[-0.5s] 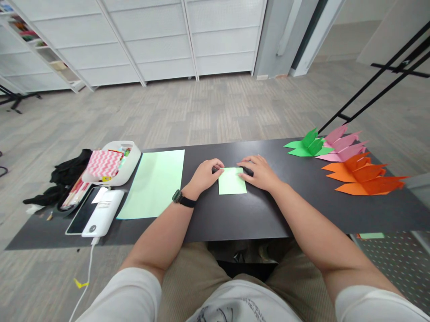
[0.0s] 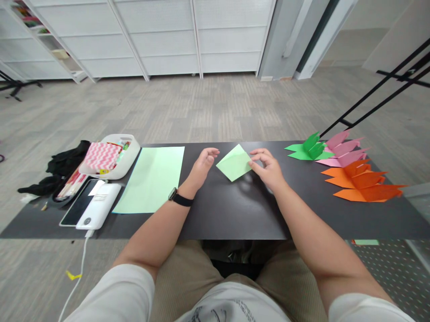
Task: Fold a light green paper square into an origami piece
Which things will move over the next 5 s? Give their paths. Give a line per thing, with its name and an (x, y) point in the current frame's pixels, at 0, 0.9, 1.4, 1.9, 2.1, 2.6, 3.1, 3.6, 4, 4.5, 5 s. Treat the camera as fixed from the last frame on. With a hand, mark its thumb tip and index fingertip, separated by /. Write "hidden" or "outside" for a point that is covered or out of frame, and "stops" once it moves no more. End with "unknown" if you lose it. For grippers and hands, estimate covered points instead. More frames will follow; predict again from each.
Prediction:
folded light green origami paper: (234, 163) (223, 162) (228, 169) (233, 174) (233, 174) (231, 175) stops
left hand: (213, 156)/(218, 152) (231, 179)/(231, 180) (230, 184)/(231, 181) (230, 187)/(236, 182) (230, 188)/(236, 182) (231, 182)/(235, 171) (234, 185)/(236, 177) (233, 185)/(235, 175) (233, 185)/(235, 173) (233, 185)/(235, 173) (232, 190)/(236, 173)
right hand: (248, 162)/(250, 164) (241, 178)/(235, 169) (246, 179)/(239, 177) (246, 175)/(241, 163) (246, 173)/(243, 165) (245, 173)/(244, 170) (242, 173)/(240, 174) (240, 176)/(238, 175) stops

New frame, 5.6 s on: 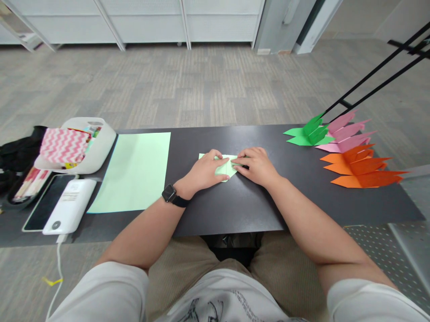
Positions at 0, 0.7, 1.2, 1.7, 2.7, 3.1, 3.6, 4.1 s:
left hand: (227, 178)/(230, 161) (228, 178)/(231, 161) (228, 179)/(230, 161) (228, 179)/(229, 160) (227, 179)/(230, 161) (230, 174)/(230, 162) (231, 175)/(228, 161) (222, 164)/(220, 150)
right hand: (235, 167)/(232, 165) (238, 176)/(233, 175) (240, 179)/(234, 176) (265, 156)/(261, 154) (249, 170)/(243, 168) (251, 167)/(244, 162) (244, 173)/(238, 171) (244, 175)/(237, 171)

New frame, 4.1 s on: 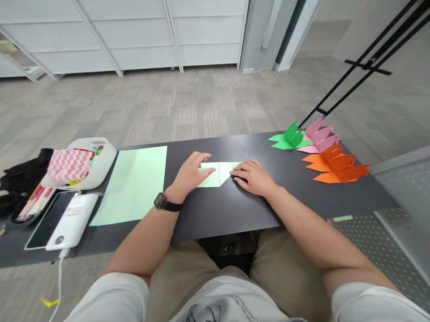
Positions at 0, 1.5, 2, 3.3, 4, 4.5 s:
folded light green origami paper: (217, 174) (221, 156) (220, 167) (224, 171) (227, 175) (228, 175)
left hand: (214, 171)/(212, 158) (212, 164)/(211, 166) (211, 163)/(204, 156) (219, 174)/(223, 175) (221, 185)/(225, 182) (224, 181)/(230, 171)
right hand: (235, 179)/(229, 176) (250, 163)/(252, 147) (245, 170)/(239, 155) (240, 177)/(237, 178) (240, 174)/(238, 173) (239, 171)/(237, 166)

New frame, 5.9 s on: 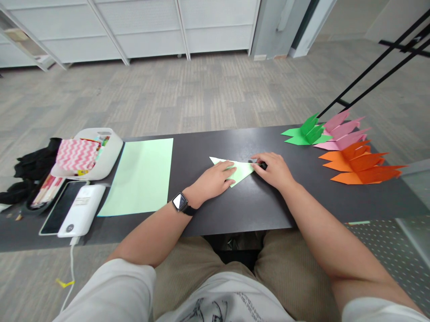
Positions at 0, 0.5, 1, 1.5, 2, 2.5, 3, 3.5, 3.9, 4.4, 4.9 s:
right hand: (254, 165)/(251, 160) (254, 165)/(251, 162) (253, 165)/(251, 162) (253, 165)/(251, 162) (260, 165)/(255, 161) (242, 192)/(237, 185) (243, 191)/(236, 184) (246, 187)/(240, 182) (256, 179)/(250, 174) (270, 168)/(266, 164) (253, 184)/(245, 176)

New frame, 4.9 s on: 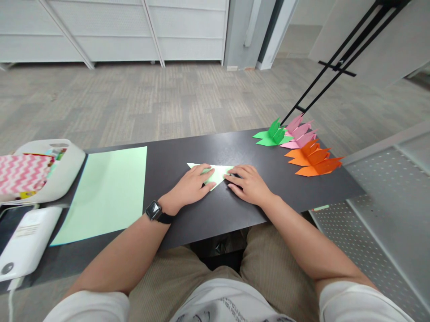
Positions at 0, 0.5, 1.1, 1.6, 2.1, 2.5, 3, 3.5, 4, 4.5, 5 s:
folded light green origami paper: (216, 174) (215, 174) (215, 174) (210, 170) (216, 145) (206, 154) (211, 155) (205, 153) (204, 157) (204, 157) (208, 157)
left hand: (214, 184)/(217, 172) (213, 187)/(216, 171) (212, 188)/(216, 171) (210, 185)/(214, 175) (200, 165)/(196, 152) (197, 160)/(196, 160) (196, 161)/(191, 150) (207, 170)/(202, 159) (207, 171)/(206, 160) (207, 170)/(207, 162) (209, 172)/(205, 165)
right hand: (230, 185)/(222, 178) (229, 187)/(222, 180) (233, 170)/(228, 163) (218, 164)/(217, 165) (226, 149)/(227, 152) (216, 155)/(218, 151) (217, 153)/(218, 154) (208, 162)/(210, 157) (207, 165)/(208, 155) (207, 166)/(208, 151) (206, 166)/(208, 151)

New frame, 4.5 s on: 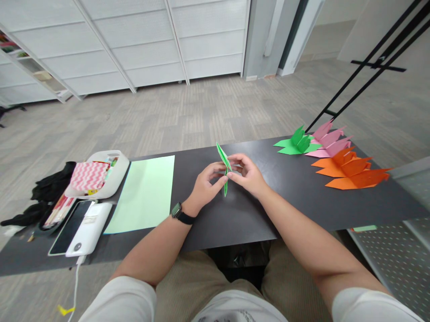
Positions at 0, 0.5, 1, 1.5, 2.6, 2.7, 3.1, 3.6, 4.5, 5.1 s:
folded light green origami paper: (224, 165) (229, 165) (226, 170) (225, 165) (233, 164) (233, 163) (231, 171) (226, 188) (229, 186) (222, 186)
left hand: (227, 178)/(227, 171) (229, 180)/(225, 173) (225, 176)/(222, 170) (227, 178)/(223, 171) (222, 178)/(223, 179) (222, 179)/(223, 179) (215, 169)/(215, 160) (216, 172)/(223, 162) (212, 166)/(219, 165) (213, 165)/(217, 166)
right hand: (227, 174)/(229, 160) (227, 174)/(229, 160) (227, 174)/(227, 159) (226, 173)/(228, 161) (230, 173)/(229, 154) (229, 172)/(228, 154) (232, 172)/(225, 158) (225, 176)/(219, 172) (230, 174)/(223, 170) (231, 170)/(226, 162)

